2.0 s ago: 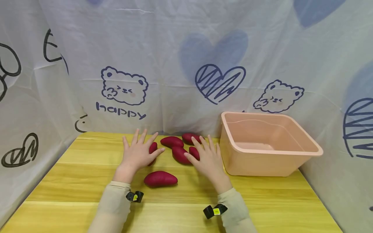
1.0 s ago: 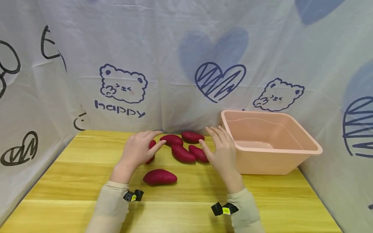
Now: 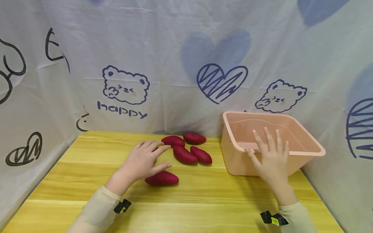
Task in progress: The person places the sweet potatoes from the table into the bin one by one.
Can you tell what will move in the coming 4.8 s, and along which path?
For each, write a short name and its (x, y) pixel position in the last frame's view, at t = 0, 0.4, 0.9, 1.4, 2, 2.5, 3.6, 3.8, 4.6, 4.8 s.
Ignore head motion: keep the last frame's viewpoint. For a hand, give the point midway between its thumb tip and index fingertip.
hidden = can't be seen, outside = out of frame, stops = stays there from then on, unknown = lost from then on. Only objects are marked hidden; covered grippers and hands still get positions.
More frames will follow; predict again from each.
purple sweet potato: (161, 179) (161, 179) (161, 179) (161, 179) (164, 180) (164, 180) (166, 171) (166, 169) (171, 163) (173, 161)
left hand: (170, 154) (172, 160) (173, 170) (173, 176) (170, 176) (169, 176) (172, 167) (171, 165) (175, 158) (178, 157)
right hand: (246, 139) (254, 141) stops

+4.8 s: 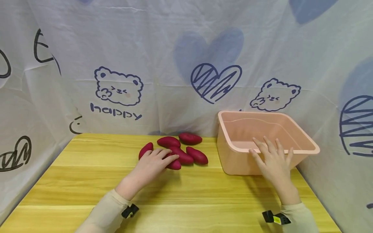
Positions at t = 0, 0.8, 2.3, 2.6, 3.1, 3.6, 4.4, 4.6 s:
purple sweet potato: (168, 162) (179, 151) (206, 128) (215, 123) (226, 118) (236, 116) (244, 122) (243, 124)
left hand: (173, 158) (183, 149) (209, 127) (216, 122) (226, 118) (236, 116) (244, 121) (243, 122)

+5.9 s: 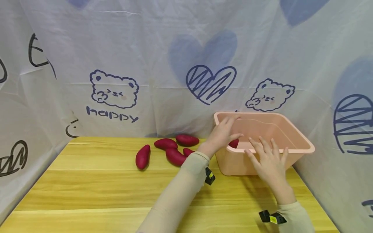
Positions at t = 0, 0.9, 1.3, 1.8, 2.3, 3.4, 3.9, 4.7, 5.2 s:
left hand: (238, 125) (235, 129) (232, 131) (224, 136) (213, 142) (192, 154) (186, 157) (184, 161) (185, 160)

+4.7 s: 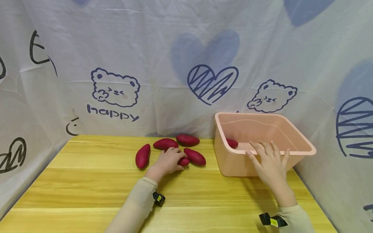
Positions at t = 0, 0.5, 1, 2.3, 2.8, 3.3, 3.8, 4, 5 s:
purple sweet potato: (178, 159) (178, 158) (179, 157) (180, 150) (185, 148) (191, 141) (198, 133) (202, 129) (228, 120)
left hand: (185, 161) (185, 161) (185, 160) (187, 151) (192, 149) (197, 143) (203, 136) (207, 132) (231, 122)

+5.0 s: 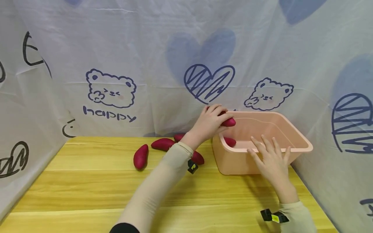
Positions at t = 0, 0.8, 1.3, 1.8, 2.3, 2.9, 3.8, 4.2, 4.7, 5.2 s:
purple sweet potato: (225, 119) (232, 123) (232, 124) (232, 124) (232, 142) stops
left hand: (228, 121) (236, 127) (234, 128) (234, 128) (236, 128) (233, 125) (219, 128) (213, 135) (210, 144) (206, 151)

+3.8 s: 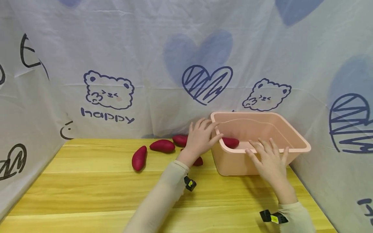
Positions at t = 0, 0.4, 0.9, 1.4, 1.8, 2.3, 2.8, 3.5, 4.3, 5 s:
purple sweet potato: (193, 158) (193, 158) (193, 158) (193, 158) (193, 158) (192, 157) (192, 157) (193, 153) (196, 143) (197, 138)
left hand: (217, 128) (211, 136) (208, 145) (204, 152) (202, 157) (201, 159) (200, 159) (200, 154) (203, 145) (205, 140)

